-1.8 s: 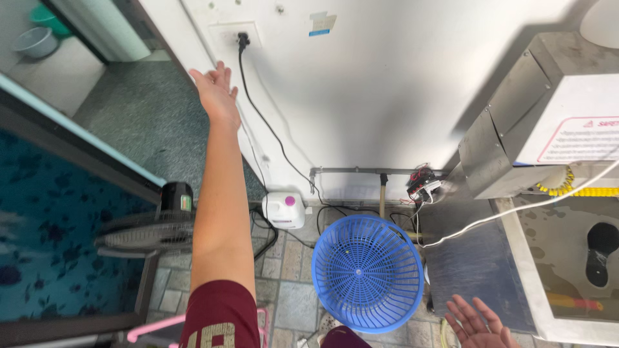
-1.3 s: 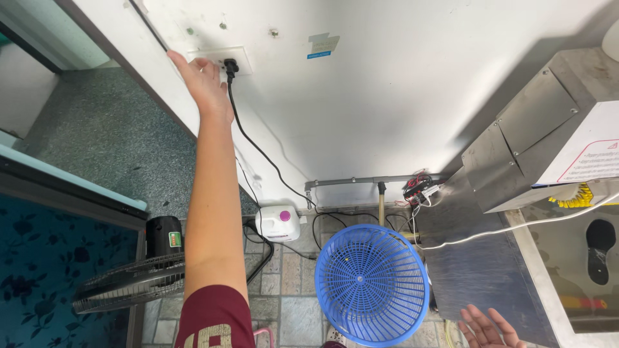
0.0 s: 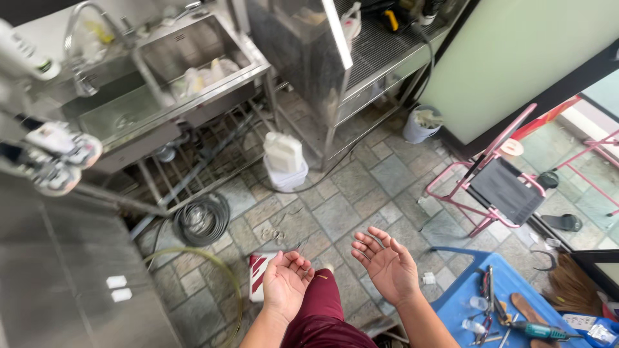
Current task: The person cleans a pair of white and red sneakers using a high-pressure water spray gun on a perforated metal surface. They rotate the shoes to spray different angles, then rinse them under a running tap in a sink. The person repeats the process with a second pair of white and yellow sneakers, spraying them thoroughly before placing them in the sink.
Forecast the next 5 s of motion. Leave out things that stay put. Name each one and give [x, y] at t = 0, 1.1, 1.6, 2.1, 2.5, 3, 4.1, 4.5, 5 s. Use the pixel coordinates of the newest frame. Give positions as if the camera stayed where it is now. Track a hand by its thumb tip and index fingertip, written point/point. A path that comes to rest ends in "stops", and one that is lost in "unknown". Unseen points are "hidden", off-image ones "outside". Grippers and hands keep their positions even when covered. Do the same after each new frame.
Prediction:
white and red sneaker: [350, 25] outside [358, 5] [352, 15] outside [351, 10] [351, 4] [358, 9] [353, 30]
black spray gun with yellow trigger: [385, 12] [385, 12] [388, 27] [421, 11] outside [423, 5] outside outside outside
left hand: [280, 253]/[293, 257] [359, 64]/[339, 55] [358, 55]/[339, 72] [351, 69]/[348, 79] [372, 61]/[352, 56] [343, 51]/[334, 60] [354, 54]/[335, 50] [356, 62]/[349, 60] [345, 64]/[338, 67]
right hand: [393, 240]/[371, 230] [405, 41]/[406, 20] [413, 42]/[401, 37] [453, 30]/[439, 36] [444, 15]/[434, 25] [441, 25]/[434, 33] outside/[428, 8] outside/[429, 10] outside/[435, 7]

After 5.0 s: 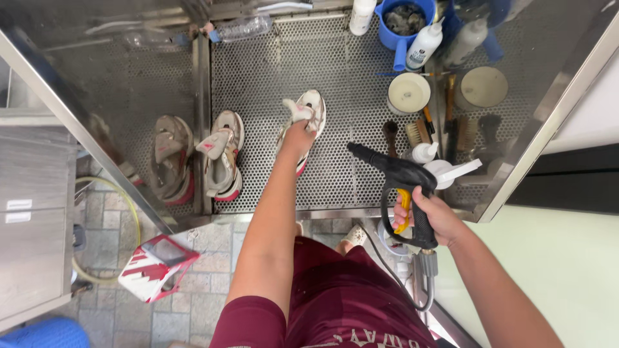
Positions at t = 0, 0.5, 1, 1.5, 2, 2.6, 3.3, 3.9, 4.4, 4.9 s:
white and red sneaker: [303, 129] [298, 128] [295, 130] [302, 137] [306, 135] [309, 137] [289, 105] [295, 103] [293, 109] [297, 112]
black spray gun with yellow trigger: [402, 175] [373, 157] [362, 151] [376, 143] [371, 162] [375, 153] [375, 173] [369, 172] [367, 167] [362, 176]
left hand: [311, 131]/[308, 123] [307, 138]/[306, 120] [306, 138]/[302, 120] [309, 146]/[307, 127] [313, 123]/[319, 122] [317, 135]/[322, 129] [320, 123]/[317, 115] [309, 158]/[315, 121] [308, 127]/[306, 121] [299, 107]/[304, 116]
right hand: [418, 186]/[399, 203] [388, 170]/[376, 187] [378, 164]/[366, 182] [392, 158]/[371, 173] [371, 178]/[367, 193] [375, 172]/[370, 185] [372, 198]/[370, 200] [368, 200]/[366, 200] [367, 195]/[365, 197] [364, 202]/[365, 209]

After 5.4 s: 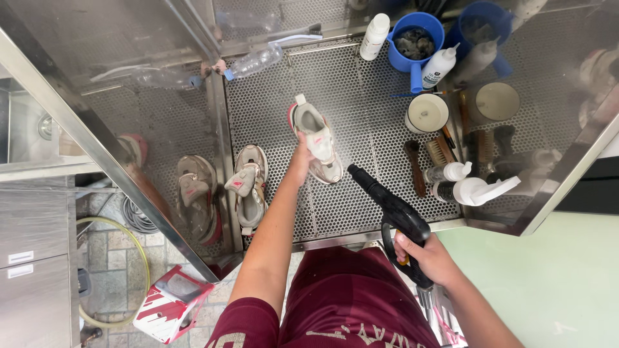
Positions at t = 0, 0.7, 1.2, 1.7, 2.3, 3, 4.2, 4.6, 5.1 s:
white and red sneaker: [315, 141] [314, 131] [325, 126] [323, 128] [326, 130] [312, 142] [312, 142] [313, 146] [313, 132]
black spray gun with yellow trigger: [399, 213] [403, 214] [418, 219] [412, 214] [395, 204] [410, 204] [402, 195] [404, 199] [399, 209]
left hand: [299, 134]/[319, 136] [345, 139]/[326, 144] [330, 123]/[329, 116] [322, 137]/[322, 130] [324, 142]/[323, 133] [326, 156]/[321, 150] [330, 157]/[324, 137] [305, 143]/[298, 127] [317, 154]/[312, 121]
right hand: [397, 236]/[397, 242] [400, 234]/[397, 236] [414, 242]/[408, 241] [407, 234]/[408, 247] [391, 228]/[388, 229] [411, 222]/[402, 231] [398, 214]/[392, 218] [398, 221]/[394, 223] [392, 230]/[395, 242]

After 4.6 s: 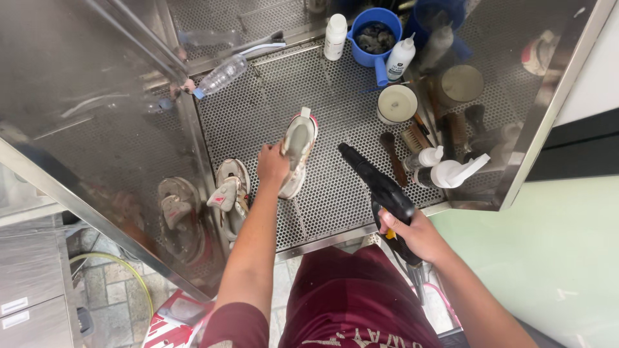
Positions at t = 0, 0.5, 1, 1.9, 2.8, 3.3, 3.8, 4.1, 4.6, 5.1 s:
white and red sneaker: [296, 153] [294, 139] stops
black spray gun with yellow trigger: [387, 193] [385, 204] [377, 200] [375, 198] stops
left hand: [288, 151]/[279, 136] [301, 159]/[291, 128] stops
right hand: [383, 215]/[381, 217] [380, 225]/[386, 236] [369, 218]/[375, 226] [366, 217]/[375, 226] [367, 215]/[372, 223] [366, 212]/[375, 226] [367, 209]/[375, 224] [367, 209]/[375, 223] [366, 208]/[374, 223] [366, 212]/[376, 229]

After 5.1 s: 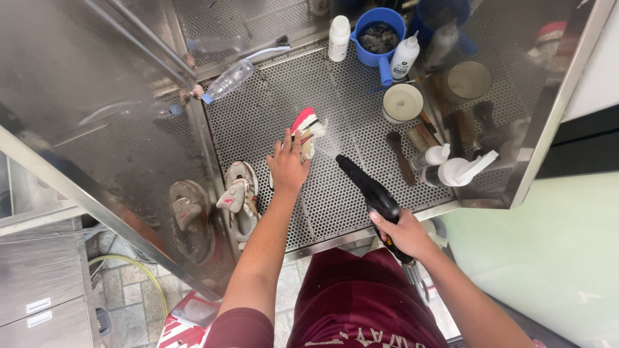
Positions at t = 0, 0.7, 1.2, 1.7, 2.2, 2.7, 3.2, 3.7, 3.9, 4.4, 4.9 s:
white and red sneaker: [299, 141] [293, 154] [296, 150] [299, 146] [302, 134] stops
black spray gun with yellow trigger: [378, 197] [391, 197] [391, 198] [388, 183] [357, 172] [346, 165] [345, 159] [342, 160] [340, 161] stops
left hand: [307, 161]/[297, 131] [283, 148]/[281, 135] [309, 155]/[303, 144] [312, 148]/[297, 136] [320, 147]/[301, 136] stops
right hand: [371, 214]/[382, 231] [386, 217]/[389, 227] [385, 218]/[388, 227] [383, 211]/[383, 208] [350, 193]/[356, 202] [336, 184]/[342, 192] [335, 180]/[341, 190] [331, 179]/[340, 191] stops

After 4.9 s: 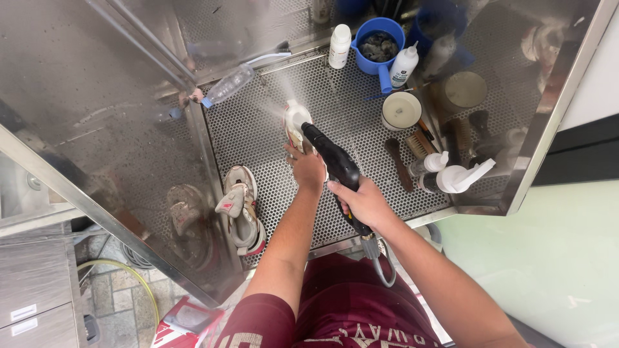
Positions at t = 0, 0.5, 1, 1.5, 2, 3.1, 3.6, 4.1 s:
white and red sneaker: [302, 137] [303, 136] [309, 159] [302, 186] [325, 169] [312, 172] [317, 173] [319, 165]
black spray gun with yellow trigger: [340, 164] [342, 164] [387, 175] [409, 216] [411, 215] [409, 217] stops
left hand: [319, 154]/[302, 140] [320, 153]/[302, 141] [319, 182]/[304, 165] [328, 197]/[313, 181] [328, 181]/[325, 165] [333, 190]/[333, 178] [317, 159]/[316, 157] [313, 148]/[309, 150]
right hand: [330, 184]/[339, 196] [331, 183]/[340, 194] [378, 196]/[379, 196] [403, 238]/[404, 240] [405, 240]/[405, 240] [402, 240]/[402, 241] stops

